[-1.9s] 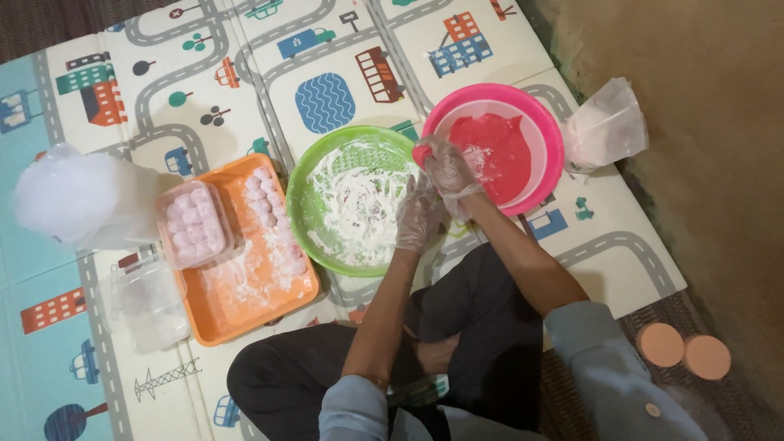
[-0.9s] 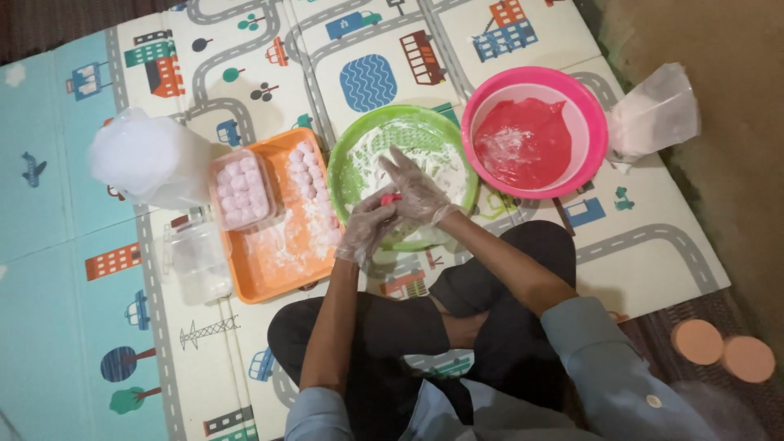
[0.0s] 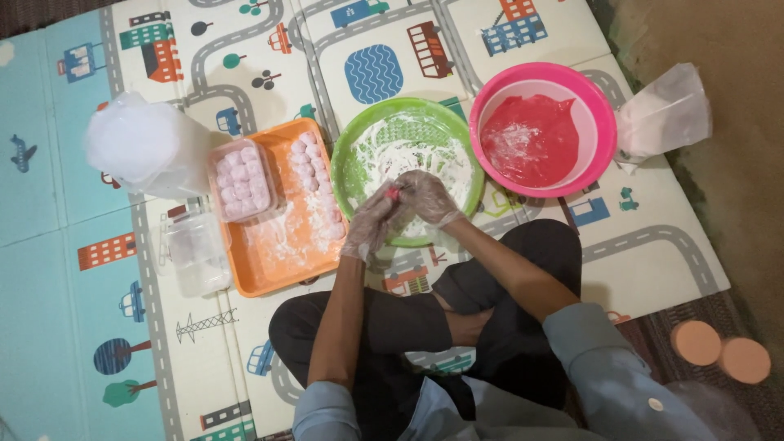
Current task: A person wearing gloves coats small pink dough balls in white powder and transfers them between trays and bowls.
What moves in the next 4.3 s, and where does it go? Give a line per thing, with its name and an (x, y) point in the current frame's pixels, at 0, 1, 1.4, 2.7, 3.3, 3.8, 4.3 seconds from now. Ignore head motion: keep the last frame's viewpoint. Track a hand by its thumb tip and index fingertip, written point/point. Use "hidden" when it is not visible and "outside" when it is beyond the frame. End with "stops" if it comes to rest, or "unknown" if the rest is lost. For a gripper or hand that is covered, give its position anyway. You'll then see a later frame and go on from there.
left hand: (391, 200)/(389, 183) (393, 198)/(391, 196) (404, 194)/(399, 188) (392, 195)/(392, 190) (391, 193)/(395, 194) (389, 179)/(404, 176) (364, 186)/(387, 167)
right hand: (393, 197)/(392, 186) (393, 201)/(392, 189) (400, 196)/(395, 191) (389, 203)/(393, 190) (398, 200)/(397, 195) (377, 221)/(368, 191) (393, 173)/(389, 160)

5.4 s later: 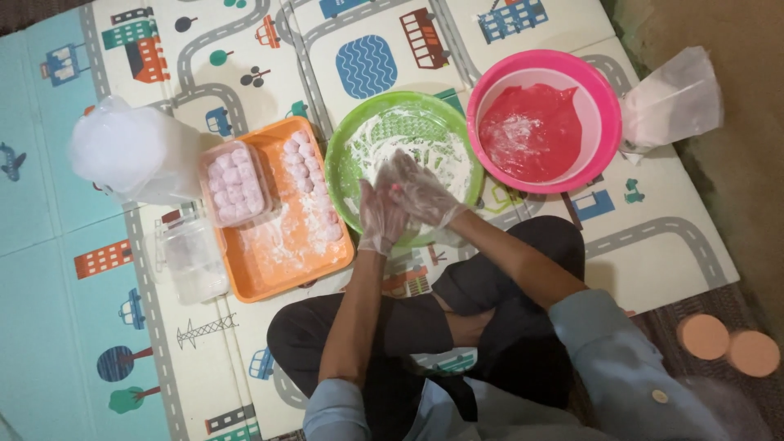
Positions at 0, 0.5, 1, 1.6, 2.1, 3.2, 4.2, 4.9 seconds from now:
small pink dough ball: (394, 189) (392, 190) hidden hidden (404, 190) hidden hidden (416, 170)
left hand: (360, 178)/(389, 157) (360, 174)/(384, 160) (393, 167)/(395, 147) (410, 195)/(408, 178) (400, 191)/(398, 184) (384, 197)/(386, 193) (383, 190)/(383, 186) (380, 192)/(382, 184)
right hand: (386, 206)/(378, 179) (385, 202)/(382, 169) (390, 184)/(381, 169) (412, 182)/(399, 188) (404, 195)/(402, 181) (420, 207)/(426, 194) (393, 209)/(392, 196) (397, 193)/(398, 186)

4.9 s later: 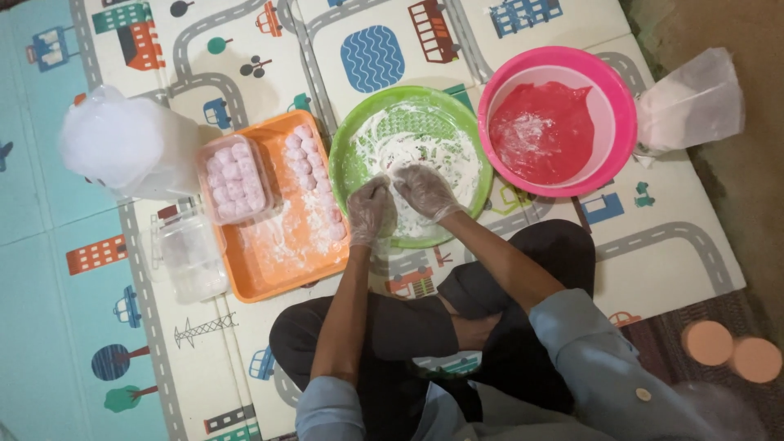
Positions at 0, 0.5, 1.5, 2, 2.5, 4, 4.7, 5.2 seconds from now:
small pink dough ball: (420, 165) hidden hidden (312, 183) hidden hidden hidden hidden
small pink dough ball: hidden hidden hidden hidden hidden (495, 122) (479, 114) (480, 108)
left hand: (384, 189)/(386, 180) (386, 189)/(387, 181) (406, 186)/(396, 183) (322, 184)/(323, 179) (340, 180)/(334, 166) (505, 164)/(484, 115) (476, 162)/(485, 141) (480, 156)/(482, 140)
right hand: (401, 189)/(401, 182) (398, 191)/(400, 177) (426, 181)/(426, 183) (418, 178)/(416, 180) (435, 152)/(433, 151) (486, 129)/(484, 124) (478, 115)/(471, 112) (478, 105)/(470, 103)

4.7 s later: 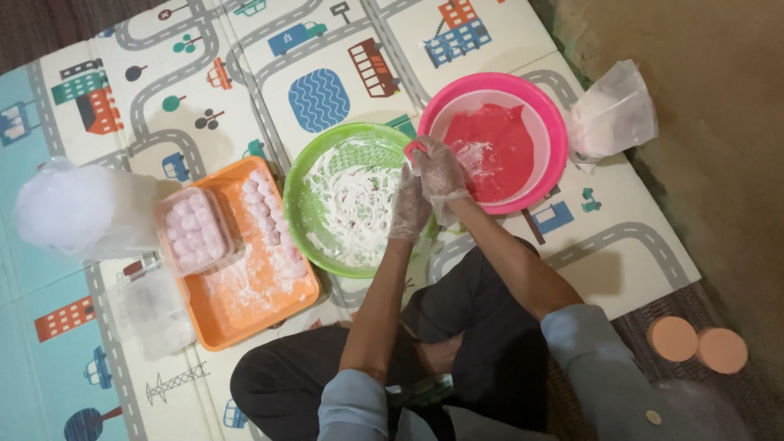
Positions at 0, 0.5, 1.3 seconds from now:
small pink dough ball: (415, 149) (408, 148) (351, 215)
left hand: (429, 190)/(436, 169) (430, 185)/(432, 168) (336, 219)/(350, 206)
right hand: (414, 151)/(407, 148) (406, 145)/(398, 144) (346, 225)/(335, 176)

